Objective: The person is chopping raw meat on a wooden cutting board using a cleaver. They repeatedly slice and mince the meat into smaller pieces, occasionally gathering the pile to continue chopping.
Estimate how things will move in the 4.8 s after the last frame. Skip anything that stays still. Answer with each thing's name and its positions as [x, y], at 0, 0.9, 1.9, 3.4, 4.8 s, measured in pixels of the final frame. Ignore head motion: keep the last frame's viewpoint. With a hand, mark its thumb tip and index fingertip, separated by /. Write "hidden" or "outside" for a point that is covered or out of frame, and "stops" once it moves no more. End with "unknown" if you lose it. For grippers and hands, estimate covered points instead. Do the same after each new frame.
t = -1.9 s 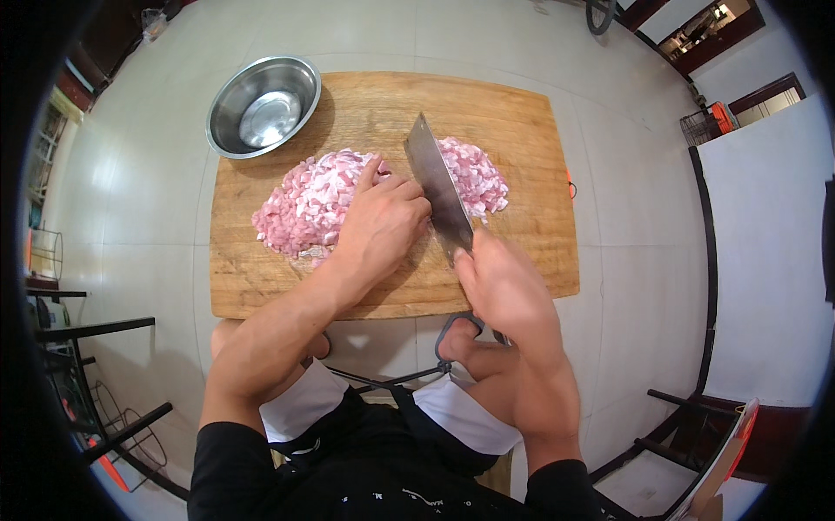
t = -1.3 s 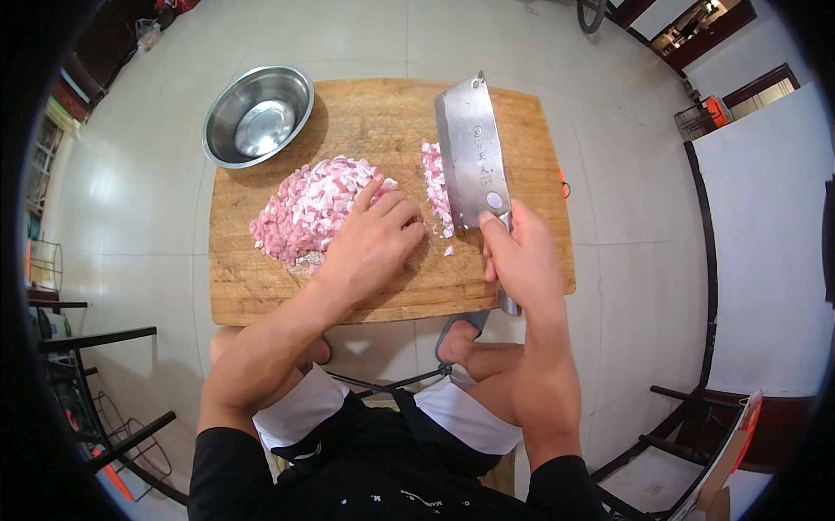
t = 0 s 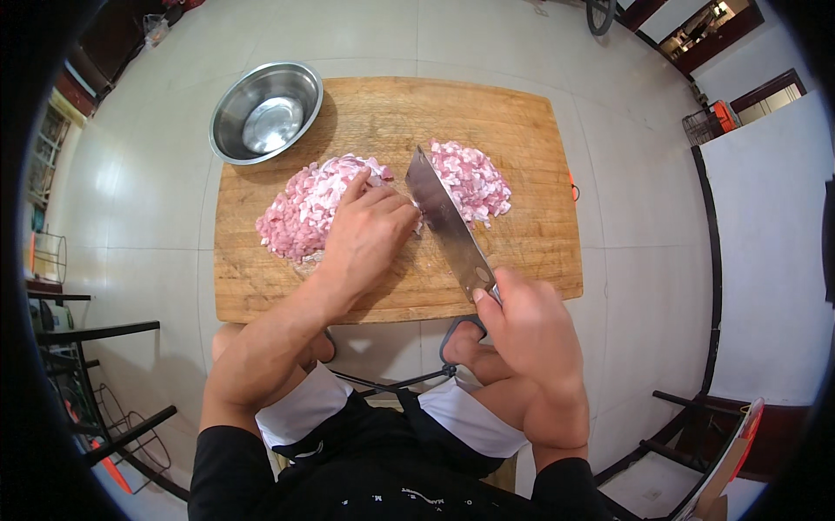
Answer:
steel cleaver: [450, 227] [453, 162] [425, 180] [422, 196] [429, 228]
left hand: [408, 225]/[410, 217] [410, 237]/[418, 231] [406, 237]/[415, 230] [398, 231]/[398, 228] [390, 244]/[395, 237]
right hand: [480, 290]/[499, 296] [462, 205]/[466, 220] [441, 241]/[458, 249] [440, 263]/[456, 270] [450, 302]/[467, 310]

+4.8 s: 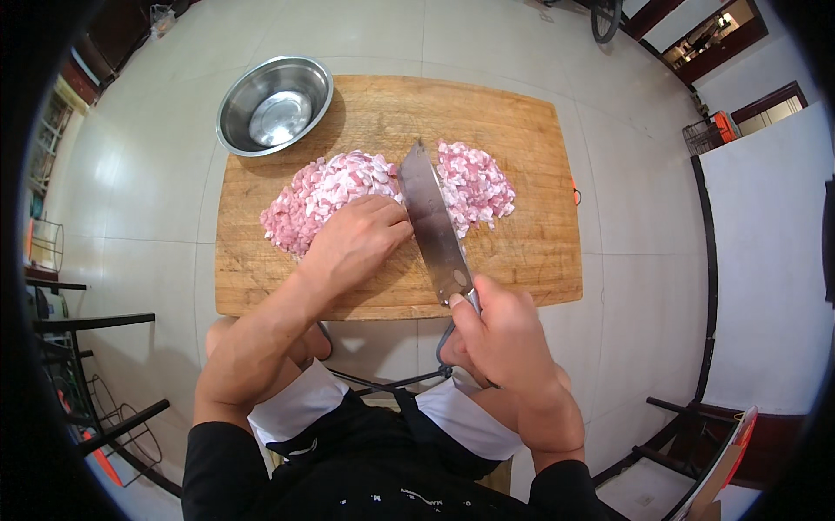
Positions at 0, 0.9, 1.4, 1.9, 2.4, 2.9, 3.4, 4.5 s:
steel cleaver: [434, 227] [431, 218] [422, 158] [480, 162] [462, 188] [452, 205] [433, 159] [438, 217]
left hand: [393, 242]/[398, 235] [411, 236]/[409, 232] [412, 223]/[414, 220] [415, 232]/[415, 227] [419, 191]/[416, 183] [418, 194]/[415, 195] [416, 199]/[416, 200] [417, 221]/[412, 219]
right hand: [453, 301]/[470, 309] [436, 291]/[450, 297] [434, 219]/[442, 244] [479, 222]/[476, 224] [479, 249]/[495, 255] [476, 256]/[485, 258] [451, 214]/[464, 228] [456, 273]/[468, 281]

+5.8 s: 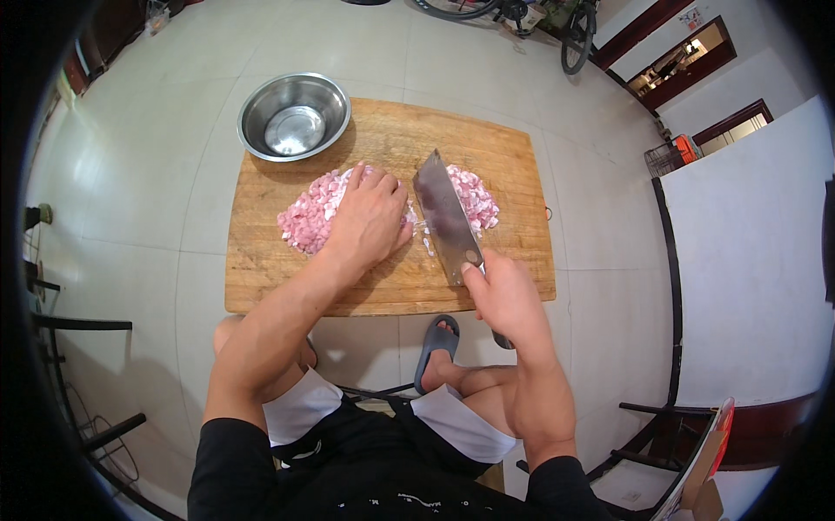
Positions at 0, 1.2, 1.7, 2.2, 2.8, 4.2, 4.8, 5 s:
steel cleaver: [447, 220] [466, 193] [453, 197] [448, 211] [440, 228] [437, 225] [416, 198] [426, 196]
left hand: [404, 225]/[399, 197] [404, 203]/[404, 191] [398, 209]/[403, 203] [400, 223]/[399, 206] [400, 248]/[403, 234] [405, 255]/[408, 245] stops
right hand: [465, 265]/[473, 273] [484, 231]/[484, 243] [472, 250]/[483, 253] [468, 253]/[482, 262] [467, 276]/[483, 286] [464, 274]/[475, 282] [437, 256]/[445, 262] [442, 237]/[450, 248]

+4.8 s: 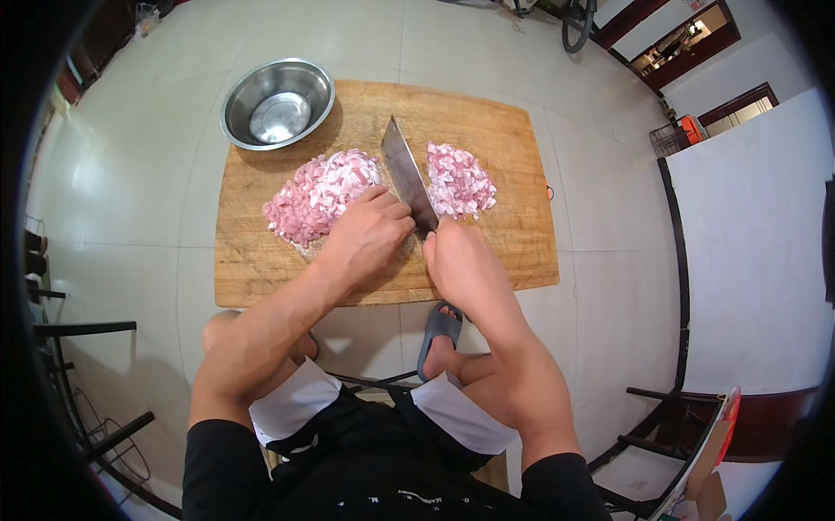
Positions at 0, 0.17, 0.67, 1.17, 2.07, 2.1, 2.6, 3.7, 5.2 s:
steel cleaver: [410, 180] [421, 177] [451, 172] [424, 219] [444, 169] [446, 169] [434, 212] [432, 218] [470, 168]
left hand: [401, 237]/[400, 233] [403, 237]/[401, 234] [385, 234]/[395, 218] [387, 231]/[391, 222] [387, 231]/[389, 228] [387, 230]/[389, 228] [391, 232]/[404, 211] [401, 235]/[398, 228] [422, 202]/[424, 192]
right hand: [434, 239]/[442, 247] [438, 220]/[447, 231] [459, 220]/[461, 234] [450, 279]/[459, 287] [455, 205]/[451, 220] [457, 205]/[453, 221] [460, 265]/[471, 273] [460, 271]/[473, 279] [479, 213]/[481, 234]

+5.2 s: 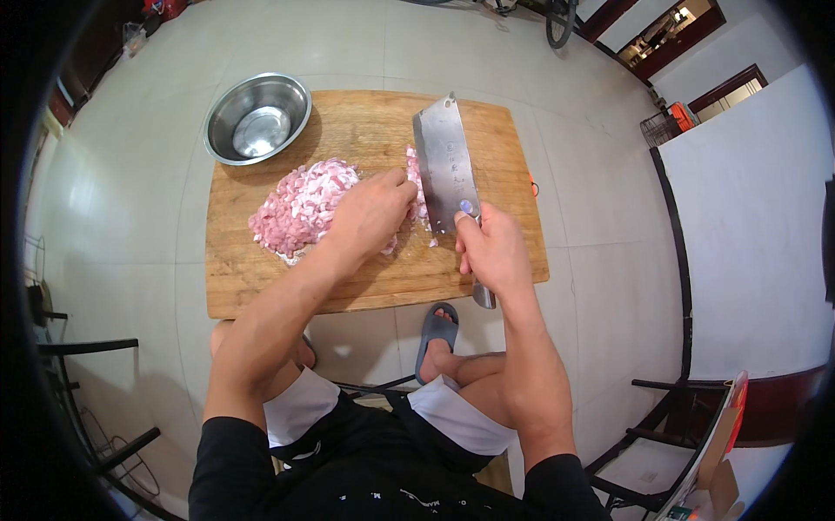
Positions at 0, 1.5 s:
steel cleaver: [446, 169] [413, 178]
left hand: [404, 206]/[406, 196] [383, 236]/[383, 232]
right hand: [459, 213]/[462, 234] [418, 219]/[422, 230]

